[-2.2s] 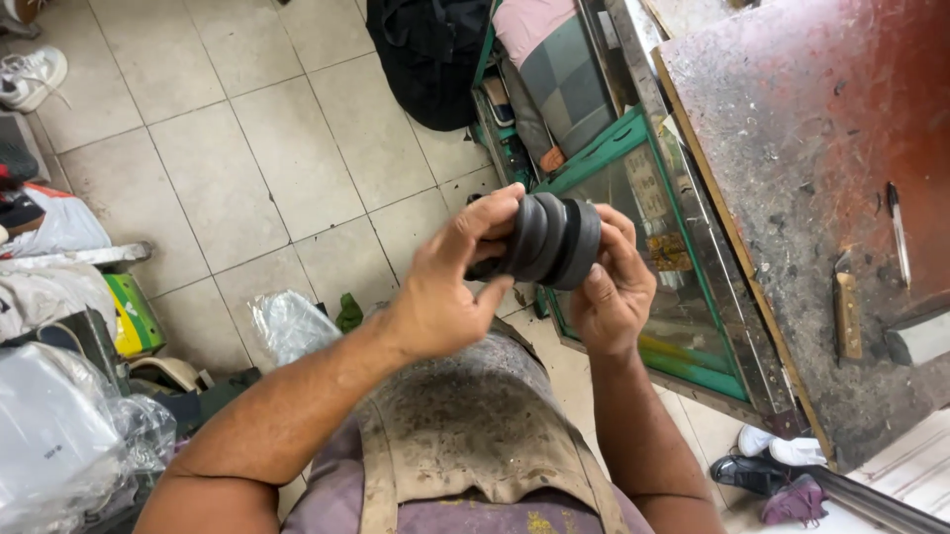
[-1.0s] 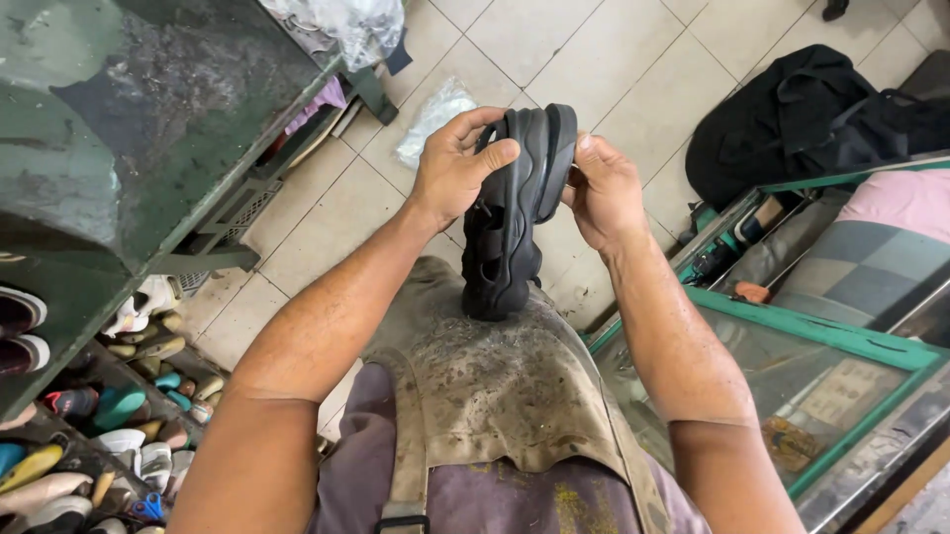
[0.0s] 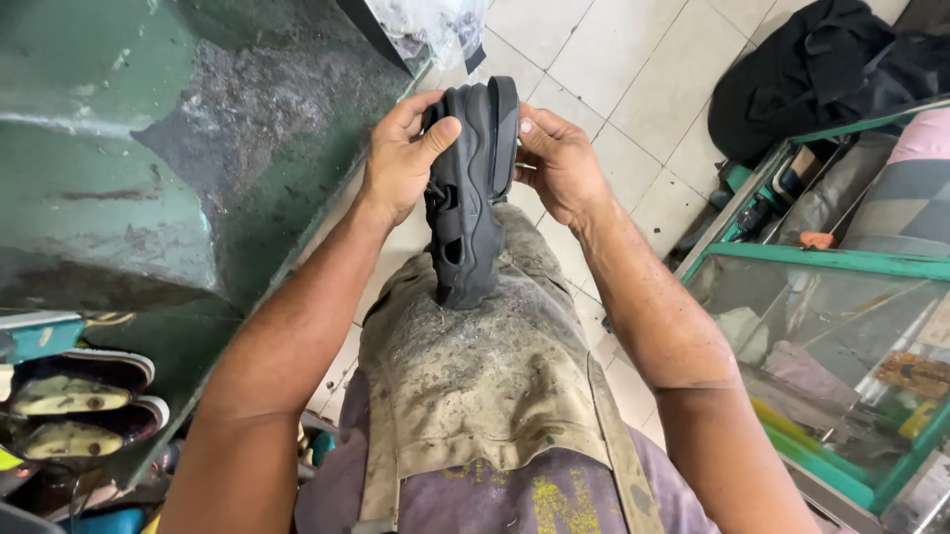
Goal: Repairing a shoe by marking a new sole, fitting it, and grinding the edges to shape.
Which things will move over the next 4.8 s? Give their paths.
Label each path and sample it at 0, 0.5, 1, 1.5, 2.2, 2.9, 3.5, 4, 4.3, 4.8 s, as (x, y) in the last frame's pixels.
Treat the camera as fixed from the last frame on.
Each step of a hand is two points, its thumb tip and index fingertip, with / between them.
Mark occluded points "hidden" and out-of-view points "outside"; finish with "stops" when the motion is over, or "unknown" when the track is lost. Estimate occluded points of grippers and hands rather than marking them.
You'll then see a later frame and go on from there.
black sandal: (465, 199) (404, 171) (413, 143) (474, 169) (487, 177) (458, 217) (455, 220) (467, 222) (470, 219) (415, 215)
black rubber heel sole piece: (503, 136) (441, 99) (437, 60) (482, 88) (510, 89) (421, 137) (392, 166) (411, 166) (420, 164) (377, 138)
left hand: (455, 123)/(446, 96) (401, 91)/(374, 59) (382, 75)/(342, 38) (429, 105)/(395, 76) (455, 100)/(416, 68) (411, 151)/(418, 120) (407, 166)/(432, 128) (412, 168)/(435, 128) (412, 177)/(430, 136) (390, 192)/(345, 147)
right hand: (518, 123)/(505, 106) (451, 85)/(439, 75) (446, 43)/(432, 21) (492, 64)/(475, 44) (523, 65)/(505, 48) (446, 123)/(438, 36) (389, 160)/(361, 83) (407, 154)/(384, 89) (429, 140)/(403, 85) (371, 106)/(355, 93)

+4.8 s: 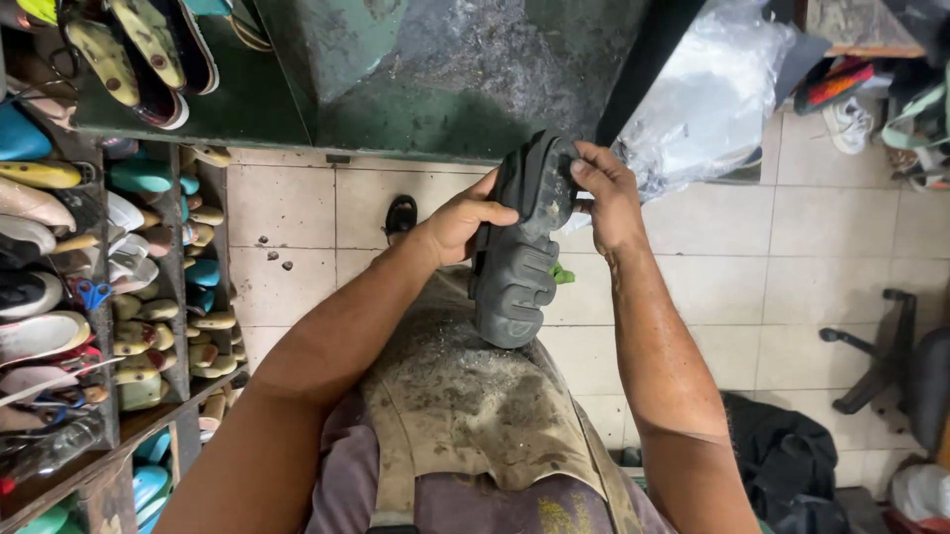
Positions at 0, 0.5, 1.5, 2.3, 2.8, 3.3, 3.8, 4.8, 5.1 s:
black sandal: (514, 249) (450, 139) (456, 98) (454, 97) (455, 99) (424, 86) (436, 82) stops
black rubber heel sole piece: (551, 182) (484, 58) (530, 28) (532, 37) (532, 40) (601, 81) (563, 55) (455, 78) (454, 92)
left hand: (519, 219)/(527, 161) (474, 105)/(467, 46) (481, 82)/outside (482, 79)/outside (483, 86)/(510, 1) (452, 106)/(489, 66) (547, 76)/(552, 33) (398, 166)/(385, 136) (275, 199)/(272, 179)
right hand: (573, 164)/(571, 145) (490, 62)/(508, 40) (526, 69)/outside (529, 77)/(568, 8) (523, 69)/(565, 8) (612, 82)/(635, 81) (576, 98)/(584, 100) (458, 114)/(482, 97) (445, 119)/(478, 98)

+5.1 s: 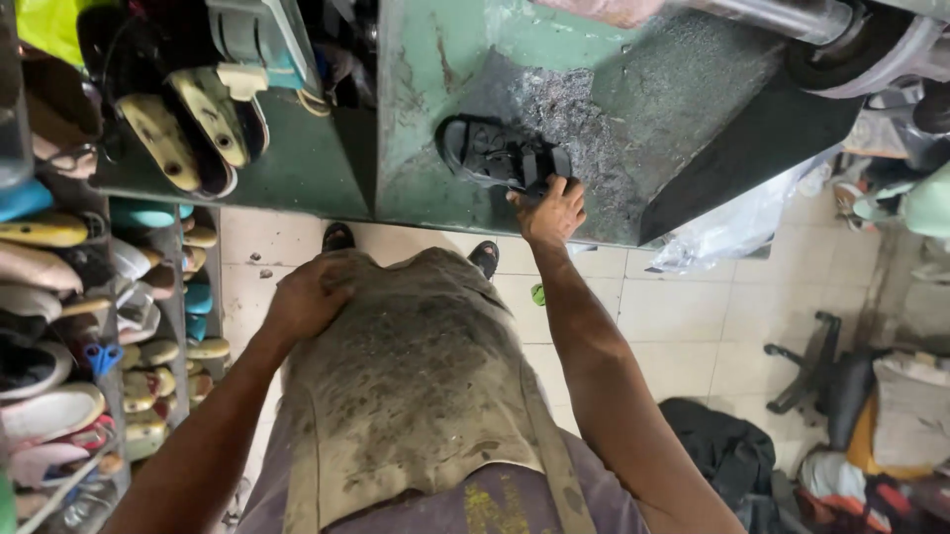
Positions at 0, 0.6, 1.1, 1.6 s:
black rubber heel sole piece: (534, 184) (530, 191) (528, 192) (506, 177)
left hand: (353, 288)/(343, 262) (302, 267)/(299, 235) (332, 265)/(327, 235) (291, 155)/(270, 128)
right hand: (514, 199)/(550, 184) (500, 207)/(550, 183) (511, 206)/(544, 180) (298, 172)/(351, 86)

